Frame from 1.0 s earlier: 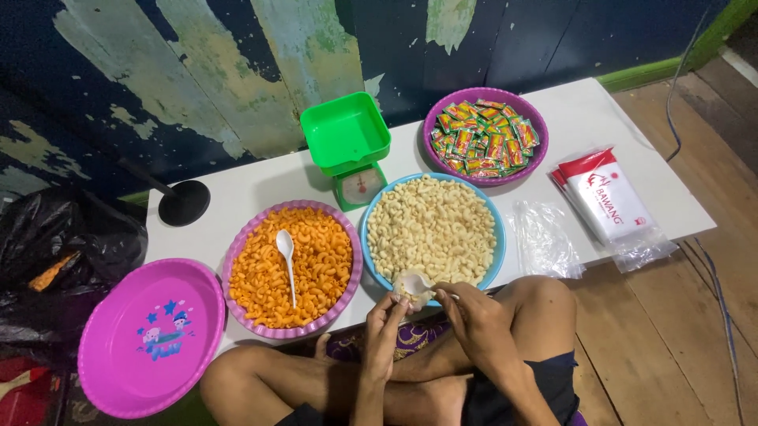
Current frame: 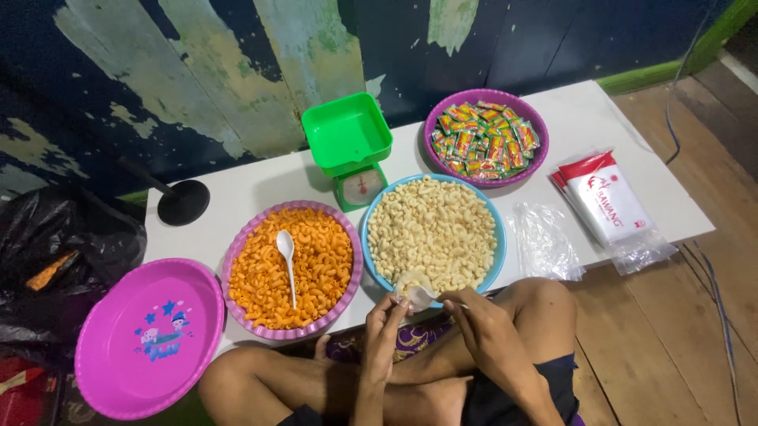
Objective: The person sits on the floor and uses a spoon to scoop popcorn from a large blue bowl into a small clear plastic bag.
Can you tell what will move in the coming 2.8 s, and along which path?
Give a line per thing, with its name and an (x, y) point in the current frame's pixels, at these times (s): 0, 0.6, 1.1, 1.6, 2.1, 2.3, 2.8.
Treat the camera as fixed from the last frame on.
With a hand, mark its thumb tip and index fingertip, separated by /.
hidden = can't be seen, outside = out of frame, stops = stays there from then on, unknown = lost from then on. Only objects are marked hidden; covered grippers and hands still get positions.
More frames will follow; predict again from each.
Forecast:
translucent white plastic spoon: (432, 301) (482, 275) (475, 261) (476, 258) (472, 258) (476, 267) (431, 282)
left hand: (405, 304)/(411, 311) (398, 300)/(408, 300) (399, 297)/(407, 305) (399, 299)/(408, 304) (400, 300)/(409, 305) (401, 298)/(410, 306) (402, 300)/(411, 296)
right hand: (448, 309)/(442, 302) (499, 266)/(493, 270) (495, 256)/(480, 257) (503, 258)/(488, 257) (508, 261)/(493, 259) (524, 266)/(503, 269) (455, 301)/(444, 289)

